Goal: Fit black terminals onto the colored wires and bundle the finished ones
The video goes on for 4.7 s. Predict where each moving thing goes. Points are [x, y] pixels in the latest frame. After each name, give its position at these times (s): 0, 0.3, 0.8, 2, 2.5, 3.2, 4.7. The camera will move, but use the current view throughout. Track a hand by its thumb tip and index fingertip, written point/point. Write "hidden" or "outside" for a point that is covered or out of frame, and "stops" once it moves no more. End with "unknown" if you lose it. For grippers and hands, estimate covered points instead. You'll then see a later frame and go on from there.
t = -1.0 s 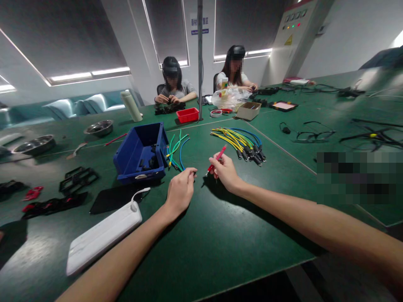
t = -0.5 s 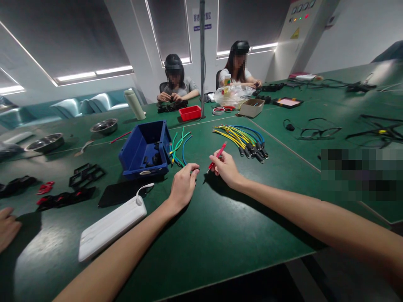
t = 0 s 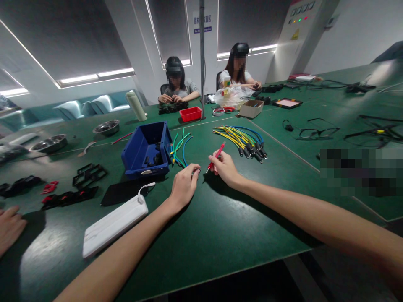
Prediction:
red wire: [216, 158] [216, 157] [215, 158] [224, 156] [227, 156] [223, 155] [223, 155]
black terminal: [198, 170] [200, 173] [202, 177] [199, 180] [196, 179] [198, 180] hidden
left hand: [198, 172]/[202, 170] [202, 176]/[202, 174] [205, 182]/[204, 178] [209, 185]/[204, 180] [205, 183]/[202, 179] [207, 185]/[204, 179] [206, 184]/[206, 178]
right hand: [209, 156]/[213, 158] [208, 157]/[212, 159] [210, 154]/[212, 159] [220, 150]/[222, 155] [222, 150]/[224, 155] [219, 149]/[220, 154] [217, 152]/[220, 155]

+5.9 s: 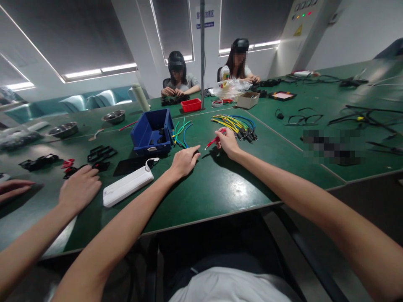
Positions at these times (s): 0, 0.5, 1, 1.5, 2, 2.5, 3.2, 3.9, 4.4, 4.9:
red wire: [216, 139] [214, 140] [213, 139] [211, 139] [210, 140] [207, 140] [206, 139] [204, 141] [205, 143] [205, 146]
left hand: [199, 154]/[201, 147] [199, 151]/[199, 148] [196, 150]/[198, 150] [195, 148]/[196, 149] [196, 149]/[197, 148] [196, 149]/[193, 146] [195, 148]/[192, 146] [195, 147]/[192, 146] [196, 149]/[193, 149] [196, 151]/[194, 152]
right hand: [215, 131]/[219, 133] [217, 125]/[217, 135] [218, 130]/[218, 132] [217, 131]/[217, 132] [216, 132]/[216, 135] [215, 134]/[215, 135] [214, 134]/[214, 135] [209, 135]/[211, 140] [209, 138]/[211, 142] [207, 144]/[211, 146]

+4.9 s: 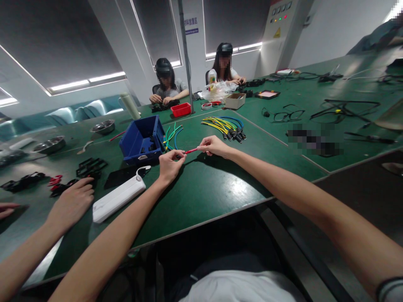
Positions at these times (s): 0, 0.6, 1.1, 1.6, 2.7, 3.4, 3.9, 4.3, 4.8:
black terminal: [178, 157] [180, 156] [180, 154] [180, 155] [187, 152] stops
left hand: [186, 156]/[185, 157] [189, 156]/[187, 157] [189, 155]/[183, 153] [190, 154]/[185, 154] [186, 150]/[189, 150] stops

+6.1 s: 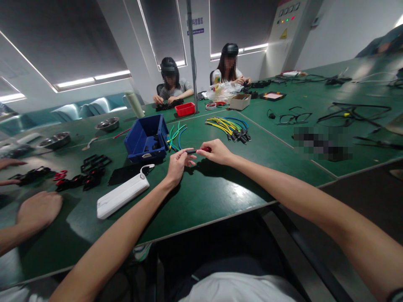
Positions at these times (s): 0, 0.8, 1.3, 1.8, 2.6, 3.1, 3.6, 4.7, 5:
left hand: [190, 153]/[194, 150] [190, 152]/[194, 151] [190, 152]/[194, 150] [191, 154]/[194, 151] [190, 158]/[194, 155] [189, 158]/[194, 156] [192, 161]/[198, 157] stops

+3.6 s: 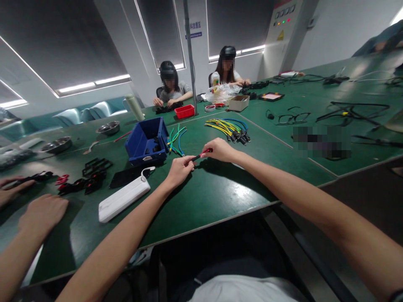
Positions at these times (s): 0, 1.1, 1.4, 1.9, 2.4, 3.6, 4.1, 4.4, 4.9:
right hand: [201, 157]/[204, 155] [200, 158]/[202, 158] [200, 159]/[202, 158] [199, 158]/[204, 156] [198, 157]/[202, 156] [197, 160]/[206, 159] [200, 161]/[198, 160] stops

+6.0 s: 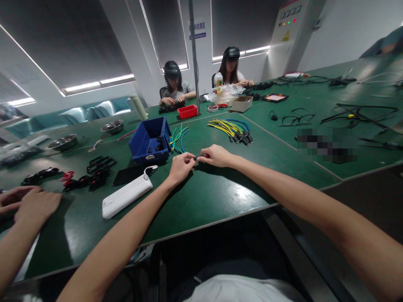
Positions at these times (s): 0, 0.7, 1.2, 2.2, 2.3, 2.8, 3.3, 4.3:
red wire: [205, 156] [203, 146] [203, 147] [203, 145] [204, 144] [203, 145] [205, 144] [208, 142]
black terminal: [195, 159] [190, 152] [190, 152] [193, 153] [192, 153] [192, 153] [194, 151] [198, 153]
left hand: [195, 160]/[196, 160] [187, 156]/[187, 153] [186, 154]/[188, 153] [190, 157]/[191, 156] [190, 155]/[190, 155] [190, 156]/[190, 155] [192, 156]/[193, 154] [196, 157]/[197, 159]
right hand: [198, 160]/[202, 159] [205, 148]/[206, 146] [205, 147]/[206, 147] [205, 142]/[206, 143] [205, 142]/[207, 142] [205, 142]/[206, 143] [206, 140]/[209, 138] [201, 145]/[204, 148]

